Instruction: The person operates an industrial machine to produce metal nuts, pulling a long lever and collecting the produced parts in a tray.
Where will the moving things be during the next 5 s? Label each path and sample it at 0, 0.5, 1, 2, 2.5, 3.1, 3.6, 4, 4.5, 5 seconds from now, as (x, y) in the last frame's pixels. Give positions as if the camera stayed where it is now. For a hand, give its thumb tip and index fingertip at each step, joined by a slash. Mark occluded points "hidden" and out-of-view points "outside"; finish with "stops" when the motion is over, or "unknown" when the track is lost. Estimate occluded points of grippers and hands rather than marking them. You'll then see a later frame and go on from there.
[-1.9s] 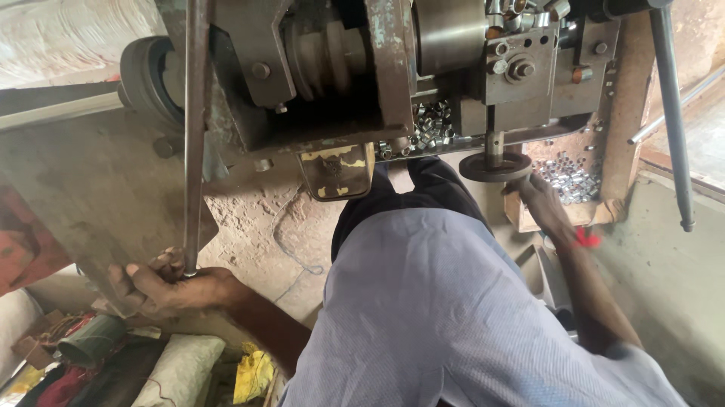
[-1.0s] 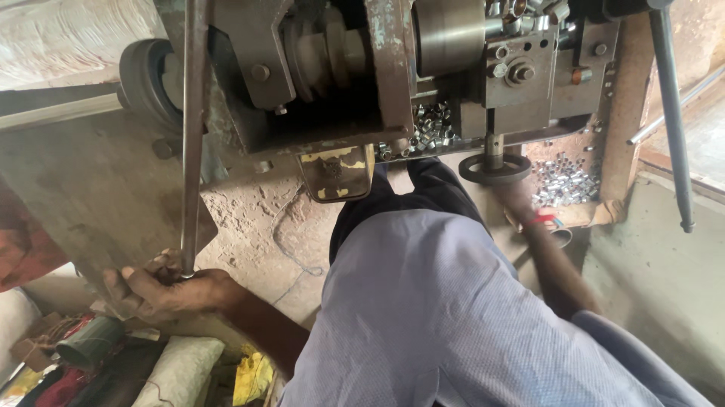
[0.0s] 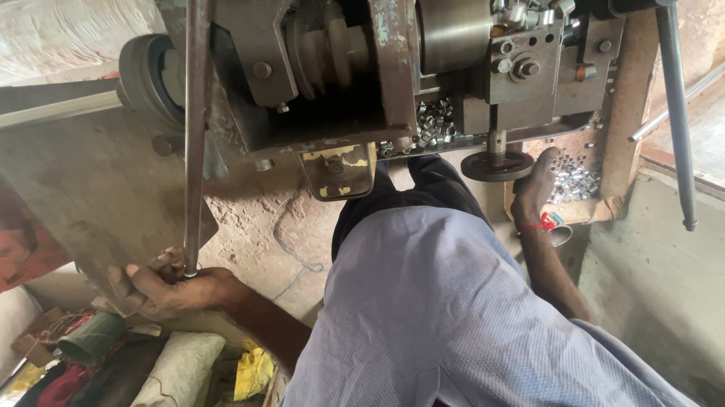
left hand: (134, 272)/(116, 260) (132, 271)/(115, 260) (165, 268)/(139, 270) (131, 273)/(113, 264) (132, 274)/(118, 262) (134, 270)/(117, 259) (138, 274)/(124, 263) (131, 271)/(112, 263) (132, 271)/(115, 263) (136, 268)/(118, 261)
right hand: (570, 127)/(513, 148) (485, 165)/(484, 169) (476, 156)/(461, 149) (558, 137)/(512, 146) (567, 130)/(517, 146) (491, 171)/(480, 182) (465, 166)/(459, 155) (479, 161)/(481, 149) (564, 135)/(514, 142) (563, 130)/(509, 147)

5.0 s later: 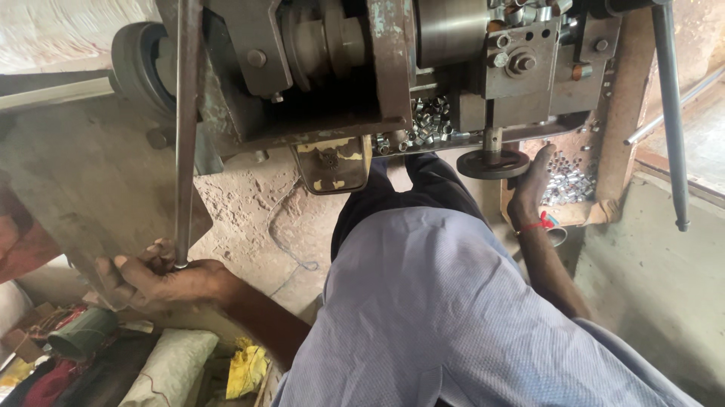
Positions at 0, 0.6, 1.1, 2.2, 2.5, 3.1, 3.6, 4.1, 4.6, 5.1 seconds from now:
left hand: (123, 262)/(105, 255) (122, 265)/(104, 250) (145, 269)/(133, 259) (118, 268)/(106, 256) (122, 267)/(109, 256) (124, 266)/(119, 254) (122, 267)/(108, 255) (120, 264)/(104, 255) (163, 266)/(138, 269) (121, 277)/(105, 267)
right hand: (560, 129)/(506, 146) (489, 166)/(478, 179) (459, 160)/(452, 148) (472, 157)/(473, 149) (537, 149)/(506, 146) (566, 133)/(512, 147) (568, 126)/(506, 140) (461, 153)/(465, 158) (472, 158)/(463, 145) (436, 165)/(436, 168)

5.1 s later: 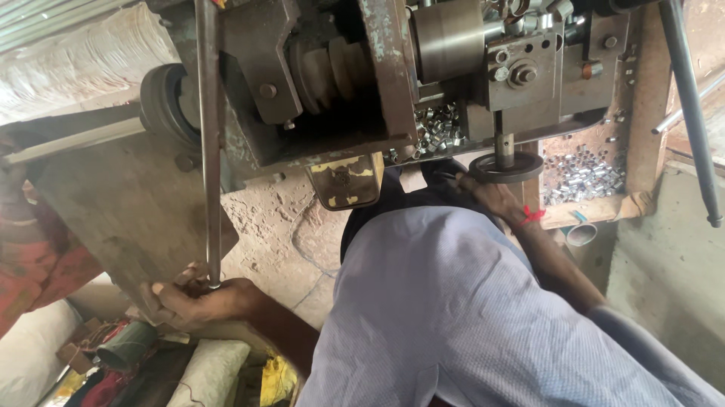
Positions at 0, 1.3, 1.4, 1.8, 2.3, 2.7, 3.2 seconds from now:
long steel lever: (211, 144) (210, 145) (210, 146) (209, 145) (208, 142) (208, 144) (227, 146)
left hand: (160, 293)/(146, 285) (163, 289)/(152, 275) (164, 289)/(153, 275) (163, 286)/(149, 275) (169, 278)/(158, 273) (165, 288)/(153, 269) (229, 275)/(197, 285)
right hand: (449, 172)/(448, 174) (579, 131)/(527, 161) (580, 132)/(523, 155) (583, 125)/(519, 142) (474, 157)/(466, 163) (476, 181)/(468, 183) (448, 172)/(448, 163)

